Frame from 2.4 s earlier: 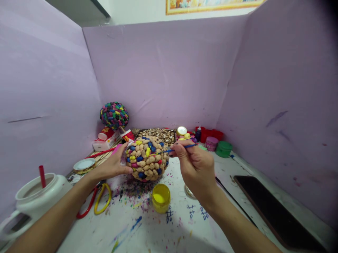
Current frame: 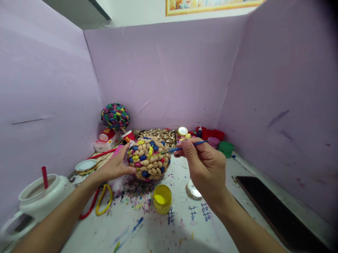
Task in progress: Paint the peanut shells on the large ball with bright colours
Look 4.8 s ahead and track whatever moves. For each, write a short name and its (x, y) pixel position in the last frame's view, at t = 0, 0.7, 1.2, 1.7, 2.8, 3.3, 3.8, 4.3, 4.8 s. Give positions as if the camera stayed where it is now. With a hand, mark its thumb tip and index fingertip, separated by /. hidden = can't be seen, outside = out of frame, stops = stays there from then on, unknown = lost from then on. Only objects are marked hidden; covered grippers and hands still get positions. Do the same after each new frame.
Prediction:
thin blue paintbrush: (180, 148) (169, 153) (171, 149) (169, 157) (162, 162) (164, 160) stops
left hand: (137, 169)/(132, 141) (127, 173)/(130, 143) (126, 174)/(129, 145) (127, 172)/(130, 144) (128, 173)/(132, 143) stops
right hand: (183, 142)/(178, 148) (169, 157)/(164, 148) (170, 150)/(166, 146) (167, 157)/(161, 156) (161, 163)/(155, 165) (164, 159)/(157, 161) stops

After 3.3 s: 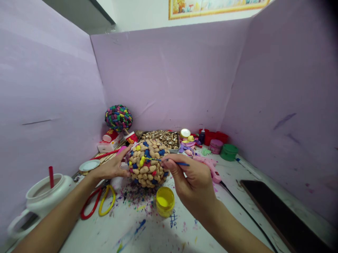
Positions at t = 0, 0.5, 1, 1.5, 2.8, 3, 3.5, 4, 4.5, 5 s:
thin blue paintbrush: (168, 162) (169, 162) (168, 162) (169, 162) (168, 193) (166, 198) (166, 196) (181, 175) (189, 149) (184, 152)
right hand: (168, 161)/(161, 163) (169, 161)/(162, 164) (168, 161)/(162, 165) (168, 160)/(163, 164) (171, 192)/(168, 201) (170, 198)/(169, 207) (171, 197)/(164, 204) (181, 171)/(180, 181) (192, 146)/(185, 154) (184, 150)/(178, 157)

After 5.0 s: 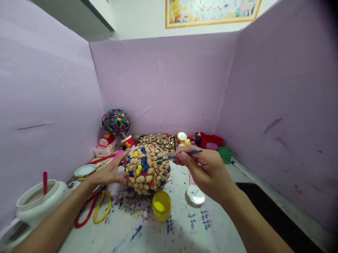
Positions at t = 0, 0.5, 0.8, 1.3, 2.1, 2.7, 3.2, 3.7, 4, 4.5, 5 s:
thin blue paintbrush: (178, 156) (178, 157) (177, 156) (178, 155) (179, 154) (180, 152) (181, 153) (182, 153) (198, 144) (185, 151) (179, 154)
right hand: (178, 154)/(173, 161) (178, 155)/(176, 163) (178, 154)/(173, 159) (179, 153)/(175, 159) (179, 151)/(176, 159) (182, 150)/(177, 157) (182, 149)/(177, 156) (183, 148)/(180, 158) (200, 140)/(193, 145) (186, 147)/(181, 153) (179, 150)/(177, 158)

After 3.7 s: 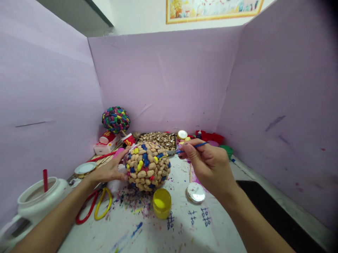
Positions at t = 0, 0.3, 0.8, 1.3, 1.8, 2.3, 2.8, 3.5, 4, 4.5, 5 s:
thin blue paintbrush: (183, 150) (200, 141) (186, 148) (180, 152) (181, 150) (182, 150) (179, 153) (176, 154) (177, 153) stops
right hand: (184, 146)/(181, 156) (201, 137)/(194, 142) (187, 145)/(182, 150) (180, 147)/(178, 155) (182, 146)/(179, 154) (184, 146)/(180, 155) (180, 149)/(177, 157) (177, 151)/(172, 158) stops

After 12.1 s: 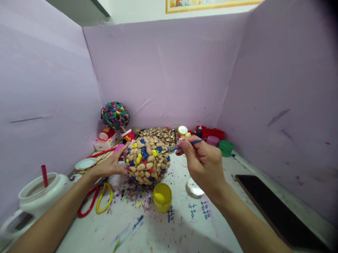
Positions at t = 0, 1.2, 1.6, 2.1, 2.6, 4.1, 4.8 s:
thin blue paintbrush: (181, 146) (183, 145) (181, 146) (182, 146) (181, 146) (172, 150) (167, 153)
right hand: (182, 142)/(178, 147) (184, 139)/(181, 145) (183, 141)/(178, 147) (183, 141)/(179, 147) (183, 142)/(178, 147) (167, 174)/(170, 146) (160, 173)/(164, 143)

